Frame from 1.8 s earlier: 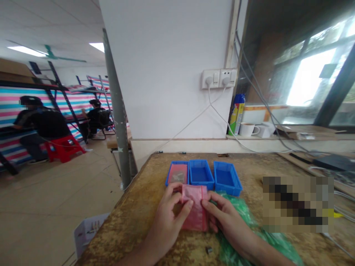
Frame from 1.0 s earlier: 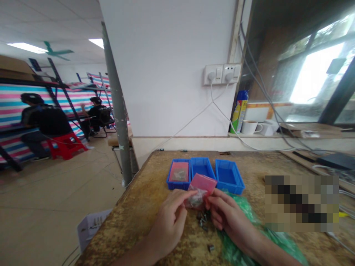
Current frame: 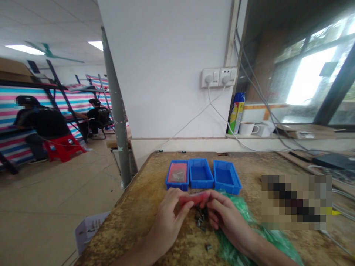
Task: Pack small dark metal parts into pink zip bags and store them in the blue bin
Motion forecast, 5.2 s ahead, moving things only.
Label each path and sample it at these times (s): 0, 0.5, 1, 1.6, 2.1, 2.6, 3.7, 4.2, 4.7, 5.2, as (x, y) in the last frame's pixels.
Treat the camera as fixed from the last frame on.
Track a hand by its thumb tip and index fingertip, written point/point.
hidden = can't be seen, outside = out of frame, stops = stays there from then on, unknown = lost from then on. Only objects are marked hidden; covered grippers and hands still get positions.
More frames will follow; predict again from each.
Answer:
pink zip bag with metal parts: (194, 199) (197, 210) (198, 199) (197, 198) (198, 203) (195, 209) (198, 197) (191, 209) (197, 214) (196, 193)
left hand: (191, 201)/(192, 202) (184, 202)/(196, 195) (191, 201)/(193, 201) (184, 206)/(199, 202) (192, 203)/(193, 202) (193, 205)/(194, 209) (192, 206)/(199, 200) (186, 197)/(187, 187) (185, 203)/(195, 195) (189, 199)/(184, 185)

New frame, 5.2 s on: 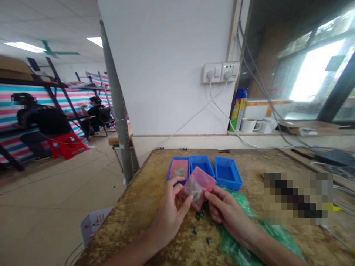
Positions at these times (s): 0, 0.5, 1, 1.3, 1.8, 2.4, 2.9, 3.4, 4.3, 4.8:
pink zip bag with metal parts: (197, 188) (199, 193) (195, 197) (194, 204) (198, 198) (200, 201) (192, 194) (200, 200) (199, 194) (200, 199)
left hand: (190, 195)/(185, 181) (190, 202)/(199, 194) (185, 192)/(194, 188) (187, 193)/(196, 191) (191, 193)/(192, 201) (192, 202)/(202, 198) (186, 194)/(180, 177) (182, 196)/(193, 194) (190, 201)/(198, 192) (191, 200)/(197, 195)
right hand: (204, 191)/(201, 193) (206, 189)/(206, 191) (208, 190)/(203, 199) (207, 192)/(202, 198) (206, 193)/(204, 197) (206, 191)/(205, 197) (203, 196)/(200, 202) (206, 191)/(208, 193) (206, 190)/(208, 198) (204, 193)/(204, 198)

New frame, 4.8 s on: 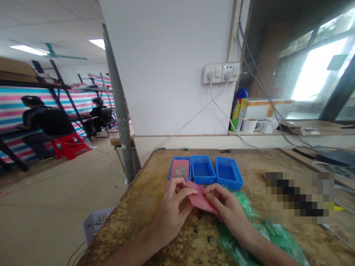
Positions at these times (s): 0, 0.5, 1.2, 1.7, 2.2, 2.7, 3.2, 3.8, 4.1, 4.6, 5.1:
pink zip bag with metal parts: (201, 198) (198, 192) (202, 197) (204, 195) (188, 173) (181, 170) (196, 188) (198, 195) (201, 190) (187, 172) (181, 170)
left hand: (192, 199)/(198, 194) (191, 194)/(191, 195) (193, 204)/(197, 210) (192, 201)/(201, 197) (186, 191)/(187, 176) (177, 181)/(180, 173) (186, 194)/(193, 188) (188, 192)/(187, 179) (195, 201)/(201, 196) (183, 186)/(187, 177) (178, 184)/(178, 170)
right hand: (205, 192)/(205, 197) (203, 195)/(206, 201) (209, 188)/(209, 196) (209, 187)/(207, 197) (211, 186)/(207, 190) (211, 185)/(207, 190) (206, 192)/(208, 180) (205, 191)/(206, 198) (206, 190)/(208, 198) (207, 188)/(205, 196) (208, 187)/(205, 195)

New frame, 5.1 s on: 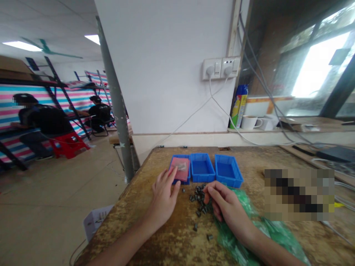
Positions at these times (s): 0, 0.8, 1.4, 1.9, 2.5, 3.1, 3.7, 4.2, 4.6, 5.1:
left hand: (177, 182)/(177, 168) (180, 183)/(184, 181) (181, 184)/(184, 180) (185, 187)/(188, 188) (189, 196)/(187, 191) (185, 194)/(189, 193) (177, 194)/(175, 194) (188, 195)/(191, 198) (186, 194)/(190, 196) (189, 201)/(194, 199)
right hand: (207, 185)/(204, 193) (207, 186)/(204, 194) (206, 186)/(203, 194) (206, 188)/(203, 195) (204, 193)/(203, 195) (204, 205)/(199, 201) (205, 202)/(199, 198) (204, 202)/(198, 202) (201, 207)/(197, 205) (203, 203)/(198, 206)

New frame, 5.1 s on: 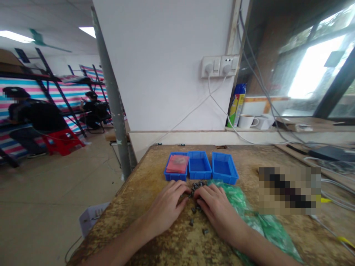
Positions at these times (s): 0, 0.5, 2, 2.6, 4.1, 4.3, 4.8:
right hand: (199, 200)/(194, 202) (203, 183)/(199, 190) (204, 183)/(200, 187) (204, 184)/(199, 186) (197, 196)/(194, 191) (200, 186)/(197, 190) (204, 181)/(201, 183)

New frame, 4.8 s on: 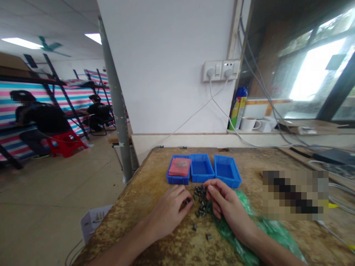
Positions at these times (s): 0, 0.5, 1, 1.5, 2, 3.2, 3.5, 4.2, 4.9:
right hand: (207, 185)/(204, 187) (202, 202)/(197, 203) (201, 199)/(198, 197) (207, 186)/(203, 194) (205, 187)/(203, 188) (208, 184)/(207, 190) (209, 184)/(206, 188) (201, 196)/(201, 191) (203, 191)/(202, 192)

